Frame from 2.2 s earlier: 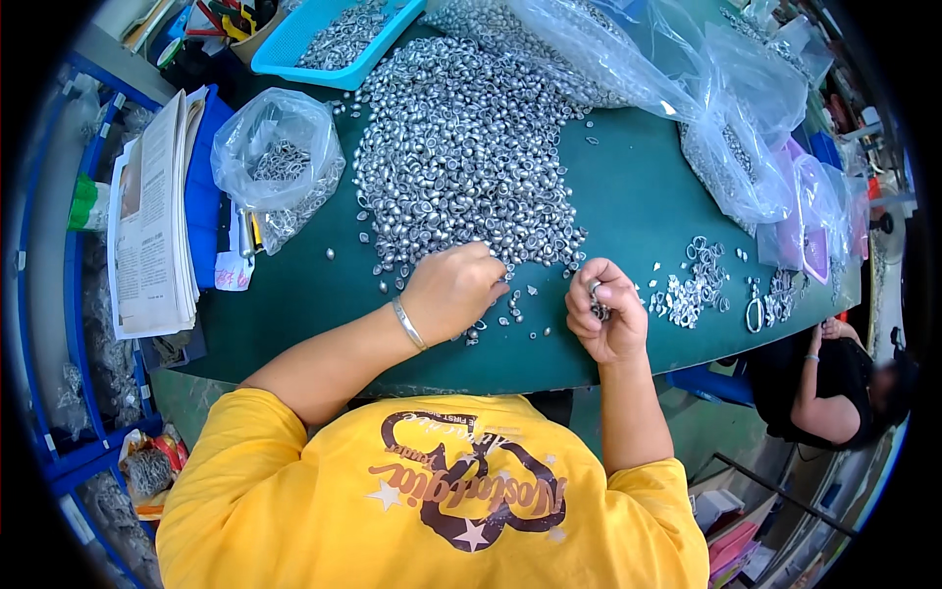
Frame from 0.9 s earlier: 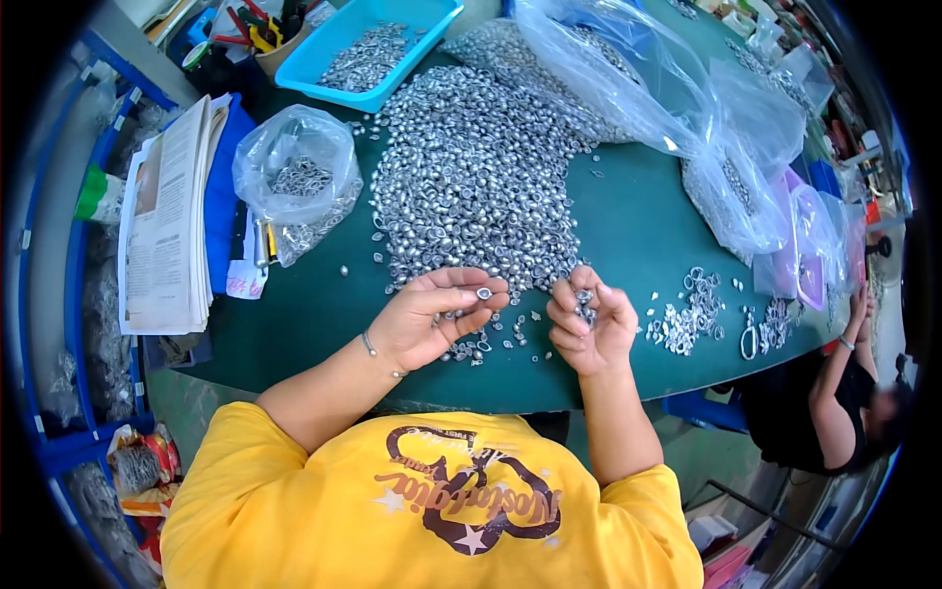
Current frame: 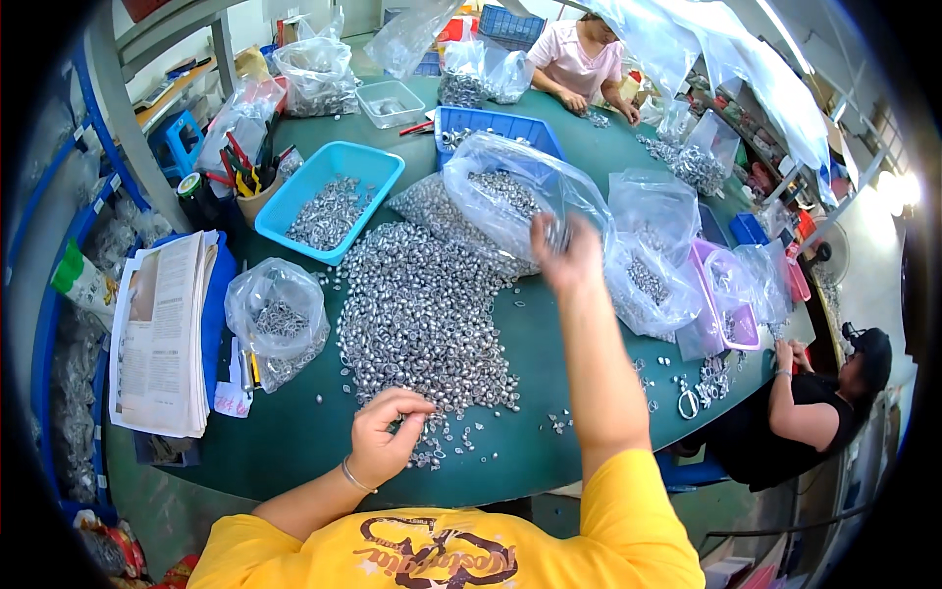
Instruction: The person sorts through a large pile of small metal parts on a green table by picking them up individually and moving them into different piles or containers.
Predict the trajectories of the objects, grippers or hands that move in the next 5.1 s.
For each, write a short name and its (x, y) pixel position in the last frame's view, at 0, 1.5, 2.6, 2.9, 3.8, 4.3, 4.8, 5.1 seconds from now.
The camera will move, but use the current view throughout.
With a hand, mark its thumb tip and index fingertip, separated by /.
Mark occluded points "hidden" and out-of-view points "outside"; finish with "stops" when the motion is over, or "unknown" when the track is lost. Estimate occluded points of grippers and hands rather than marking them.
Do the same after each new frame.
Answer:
left hand: (417, 413)/(424, 410) (439, 461)/(439, 455) (405, 430)/(409, 420) (380, 423)/(383, 412) (371, 417)/(379, 413) (421, 428)/(420, 430) (417, 421)/(421, 414) (375, 405)/(384, 405)
right hand: (566, 212)/(546, 211) (575, 411)/(575, 406) (457, 407)/(453, 400) (467, 405)/(460, 395) (429, 423)/(428, 416) (460, 411)/(456, 407) (441, 427)/(437, 421) (442, 425)/(444, 421)

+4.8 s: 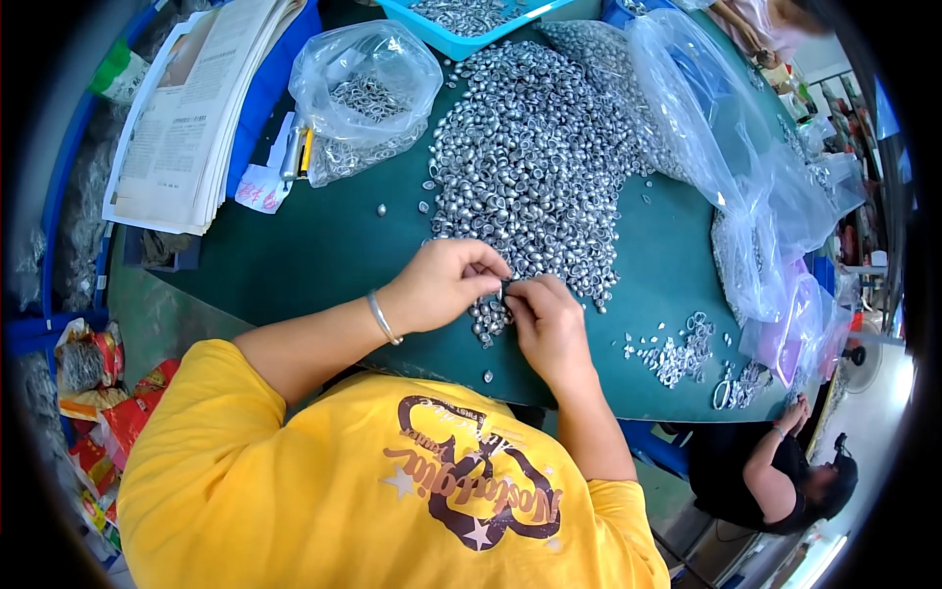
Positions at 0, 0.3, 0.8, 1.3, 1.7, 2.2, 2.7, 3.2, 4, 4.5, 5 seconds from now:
small metal ring: hidden (444, 267) (478, 283) (364, 72) hidden hidden hidden hidden hidden hidden hidden
left hand: (498, 282)/(504, 275) (459, 244)/(470, 248) (460, 229)/(508, 254) (368, 54)/(382, 33) (400, 184)/(402, 175) (400, 230)/(408, 181) (392, 232)/(405, 219) (435, 265)/(436, 248) (410, 249)/(418, 234) (429, 235)/(427, 230) (420, 229)/(434, 234)
right hand: (518, 299)/(517, 290) (521, 298)/(524, 294) (522, 283)/(520, 273) (570, 312)/(566, 304) (568, 335)/(563, 329) (538, 323)/(529, 317) (512, 310)/(504, 303) (459, 271)/(459, 265) (497, 283)/(496, 274) (519, 268)/(512, 260) (466, 266)/(473, 263)

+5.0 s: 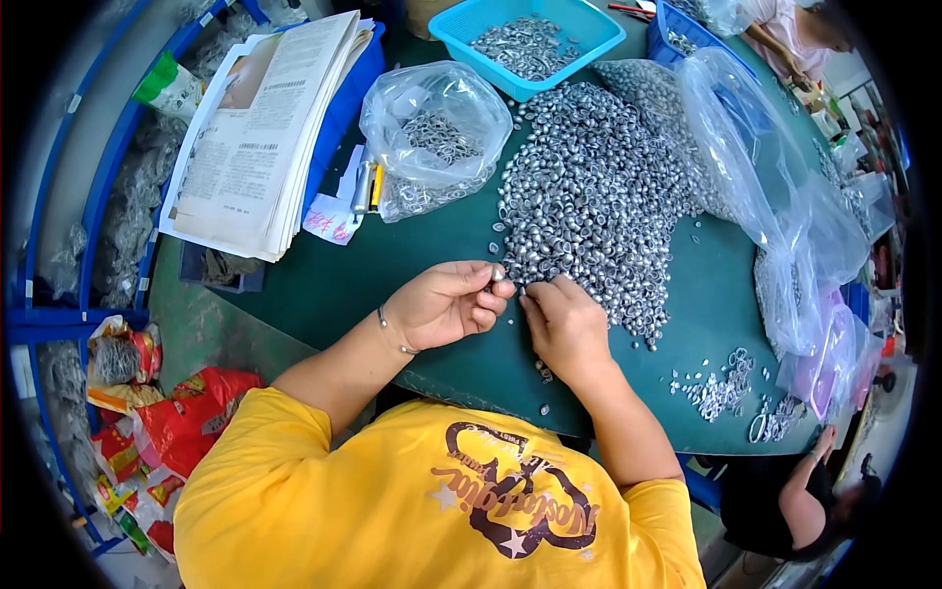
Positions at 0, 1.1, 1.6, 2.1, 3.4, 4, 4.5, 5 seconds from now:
handful of silver metal caps: hidden hidden (543, 310) (601, 331) (557, 301) (654, 320) (631, 318) (608, 317)
few silver metal caps: (497, 272) (488, 272) (481, 271) hidden hidden (544, 312) (522, 298) (502, 284)
left hand: (487, 270)/(501, 275) (476, 261)/(490, 276) (467, 263)/(477, 269) (504, 291)/(501, 280) (529, 302)/(531, 293) (527, 301)/(540, 303) (506, 268)/(512, 276) (530, 299)/(535, 301)
right hand: (528, 304)/(534, 301) (520, 304)/(523, 295) (552, 309)/(545, 310) (597, 315)/(594, 322) (569, 306)/(567, 300) (669, 307)/(657, 311) (563, 322)/(566, 315) (613, 289)/(599, 289)

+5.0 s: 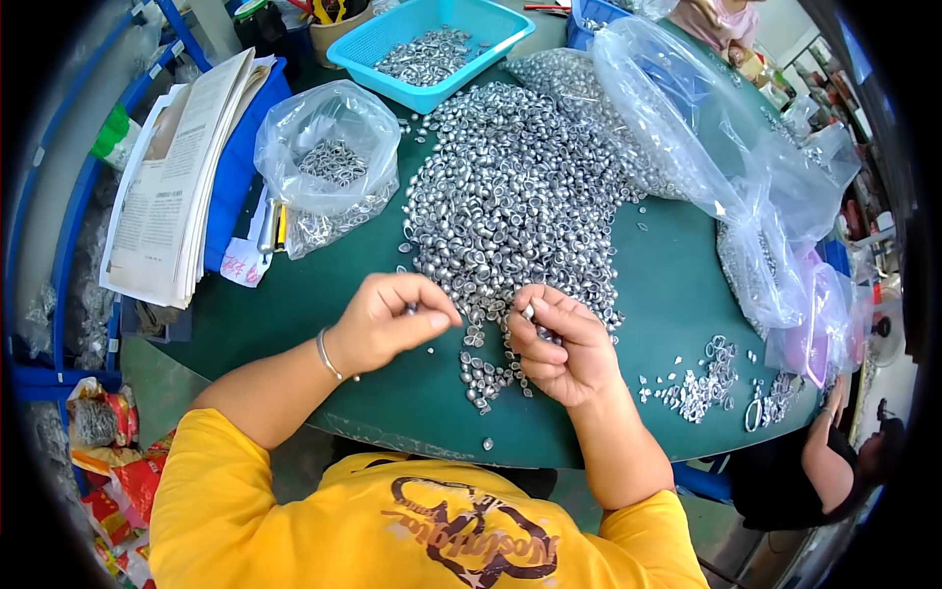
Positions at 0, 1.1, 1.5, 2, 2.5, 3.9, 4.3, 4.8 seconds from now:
handful of silver metal caps: (542, 330) hidden hidden hidden hidden hidden (578, 296) hidden
few silver metal caps: (411, 309) hidden hidden hidden hidden hidden (570, 230) hidden
left hand: (444, 322)/(452, 324) outside (475, 320)/(484, 311) (493, 342)/(491, 326) (487, 339)/(487, 327) (415, 30)/(412, 44) (585, 198)/(604, 173) (431, 226)/(443, 207)
right hand: (543, 297)/(525, 299) (517, 329)/(514, 318) (523, 322)/(521, 311) (510, 329)/(510, 322) (510, 340)/(508, 326) (574, 268)/(551, 271) (613, 255)/(563, 244) (638, 227)/(622, 254)

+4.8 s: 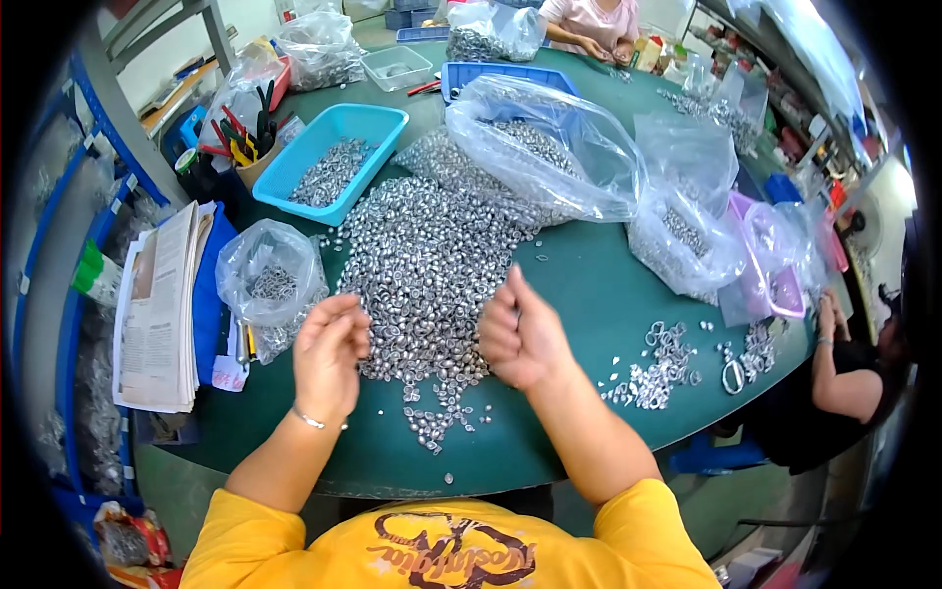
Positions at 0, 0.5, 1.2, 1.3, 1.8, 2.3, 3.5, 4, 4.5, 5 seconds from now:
handful of silver metal caps: hidden hidden hidden hidden (546, 380) (555, 394) hidden (561, 382) (544, 396) (522, 412)
left hand: (348, 316)/(353, 299) (360, 346)/(365, 332) (433, 456)/(435, 449) (427, 431)/(426, 428) (419, 417)/(419, 412) (439, 467)/(445, 459) (450, 449)/(450, 445) unknown
right hand: (521, 260)/(510, 289) (560, 200)/(549, 197) (542, 397)/(545, 392) (582, 379)/(584, 374) (553, 385)/(553, 377) (564, 393)/(557, 380) (551, 369)/(555, 359) (540, 385)/(548, 378) (546, 383)/(552, 380) (585, 387)/(517, 377)

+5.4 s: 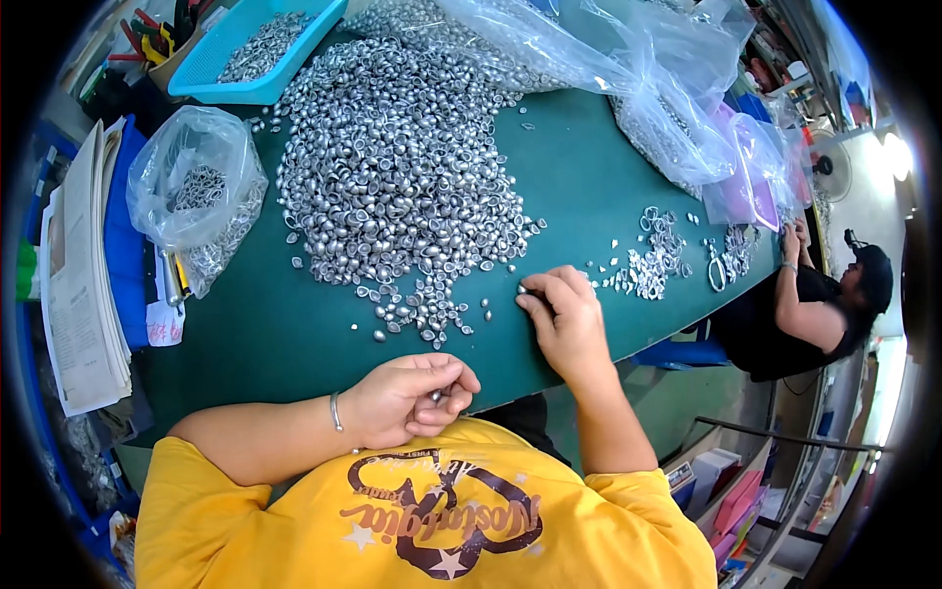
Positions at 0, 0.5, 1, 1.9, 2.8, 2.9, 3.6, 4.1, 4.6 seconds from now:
handful of silver metal caps: (437, 396) (434, 397) (436, 395) (448, 381) hidden hidden (454, 381) (452, 382) (451, 396)
small silver metal cap: (521, 290) (538, 311) (506, 269) hidden hidden hidden hidden hidden hidden
left hand: (452, 364)/(469, 388) (451, 363)/(468, 389) (458, 364)/(471, 388) (450, 341)/(469, 378) (458, 341)/(478, 377) (457, 341)/(476, 377) (460, 344)/(477, 379) (460, 345)/(476, 380) (468, 362)/(483, 384)
right hand: (535, 291)/(535, 281) (541, 308)/(535, 292) (520, 265)/(518, 264) (454, 261)/(448, 249) (471, 256)/(466, 247) (448, 258)/(449, 249) (433, 272)/(438, 265) (455, 261)/(444, 252) (457, 255)/(453, 250)

